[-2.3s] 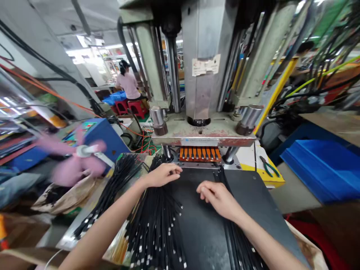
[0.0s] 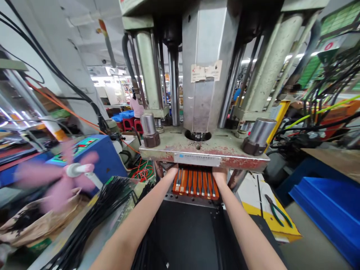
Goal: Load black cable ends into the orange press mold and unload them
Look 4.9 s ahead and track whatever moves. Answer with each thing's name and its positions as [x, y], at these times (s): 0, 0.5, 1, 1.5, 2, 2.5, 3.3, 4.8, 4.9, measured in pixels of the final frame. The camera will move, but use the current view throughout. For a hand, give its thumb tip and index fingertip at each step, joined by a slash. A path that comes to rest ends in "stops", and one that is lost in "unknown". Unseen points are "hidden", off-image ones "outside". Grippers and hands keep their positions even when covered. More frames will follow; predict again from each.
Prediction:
bundle of black cables: hidden [190, 180] [205, 190] [228, 219] [230, 267] [159, 252] [73, 233] stops
pair of black cables: hidden hidden hidden hidden hidden hidden [150, 196] [177, 182] [176, 181]

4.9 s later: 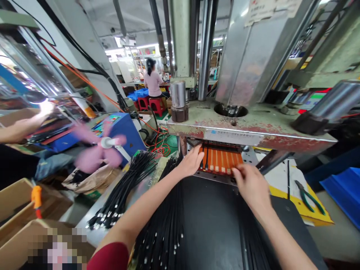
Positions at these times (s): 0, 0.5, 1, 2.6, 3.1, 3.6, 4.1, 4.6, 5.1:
black cable: hidden hidden [227, 202] [213, 157] [212, 162] [213, 157] stops
black cable: hidden [251, 216] [278, 227] [218, 158] [217, 163] [218, 157] stops
black cable: hidden hidden hidden hidden hidden hidden [175, 193] [201, 196] [235, 189]
black cable: hidden hidden hidden hidden hidden [258, 222] [249, 217] [234, 218] [239, 191]
left hand: [202, 153]/[202, 149] [188, 165]/[187, 166] [244, 189]/[241, 191] [215, 178]/[221, 168] [221, 143]/[221, 143] [178, 165]/[176, 167] [178, 162]/[175, 167] [212, 178]/[215, 178] [247, 166]/[251, 171]
right hand: [233, 170]/[237, 169] [243, 206]/[247, 209] [269, 207]/[266, 211] [216, 153]/[213, 151] [217, 156]/[219, 155] [248, 207]/[257, 219] [239, 197]/[234, 192] [224, 193]/[219, 201] [230, 191]/[229, 195]

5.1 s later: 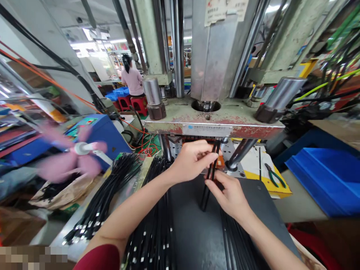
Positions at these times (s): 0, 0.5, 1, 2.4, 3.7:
black cable: [209, 176] [211, 150] [206, 156] [208, 153] [208, 153]
black cable: [212, 178] [214, 150] [210, 157] [211, 153] [211, 153]
black cable: hidden hidden hidden [187, 195] [218, 153]
black cable: hidden hidden hidden [219, 202] [224, 154]
left hand: [217, 154]/[221, 158] [207, 168]/[212, 160] [211, 152]/[210, 148] [200, 174]/[201, 176] [214, 171]/[220, 166]
right hand: [207, 180]/[207, 184] [207, 147]/[208, 152] [211, 147]/[211, 146] [215, 186]/[212, 188] [216, 145]/[219, 154]

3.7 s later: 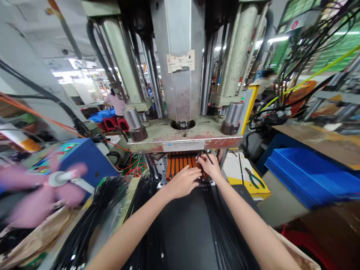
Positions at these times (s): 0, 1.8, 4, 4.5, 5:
left hand: [198, 181]/[202, 176] [200, 151]/[201, 149] unknown

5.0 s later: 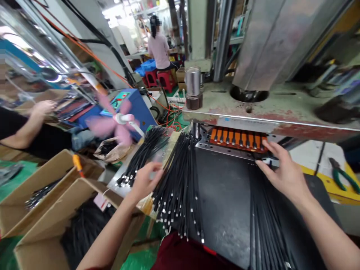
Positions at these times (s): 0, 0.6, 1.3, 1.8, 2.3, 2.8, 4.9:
black cable: hidden hidden [187, 180] [179, 173] [193, 176] [228, 188] [199, 186]
black cable: hidden [274, 206] [282, 202] [248, 187] [242, 205] [237, 186] [201, 182]
left hand: [166, 169]/[167, 167] [188, 153]/[184, 153] [183, 147]/[181, 145] [181, 142]/[176, 141] [195, 140]/[189, 150] [271, 157]/[246, 164] unknown
right hand: [260, 160]/[269, 142] [264, 178]/[266, 183] [272, 176]/[271, 180] [238, 181]/[230, 181] [227, 182]/[219, 181] [233, 180]/[226, 177] unknown

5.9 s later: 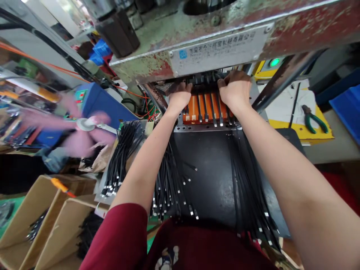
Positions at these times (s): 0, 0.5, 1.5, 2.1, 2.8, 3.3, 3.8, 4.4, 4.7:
bundle of black cables: [207, 107] [213, 111] [143, 151] [114, 156] [113, 166] stops
black cable: [180, 173] [180, 173] [180, 173] [154, 157] [182, 107] [184, 99] [187, 113] [189, 108] [189, 108]
black cable: [184, 163] [184, 163] [184, 163] [160, 155] [190, 108] [190, 99] [193, 112] [195, 108] [195, 108]
black cable: hidden hidden hidden hidden hidden hidden hidden [271, 174] [237, 170]
left hand: [191, 84]/[190, 88] [232, 88]/[235, 103] [137, 164]/[142, 163] [128, 160]/[116, 150] [179, 129]/[178, 121] [196, 131]/[198, 114] [199, 84]/[202, 87] [160, 130]/[161, 131] [160, 123]/[159, 120]
right hand: [220, 81]/[220, 85] [234, 86]/[226, 94] [333, 189]/[325, 183] [173, 161]/[174, 163] [187, 99]/[192, 104] [195, 100]/[192, 101] [198, 104]/[201, 103] [254, 132]/[255, 135] [220, 140]/[219, 143]

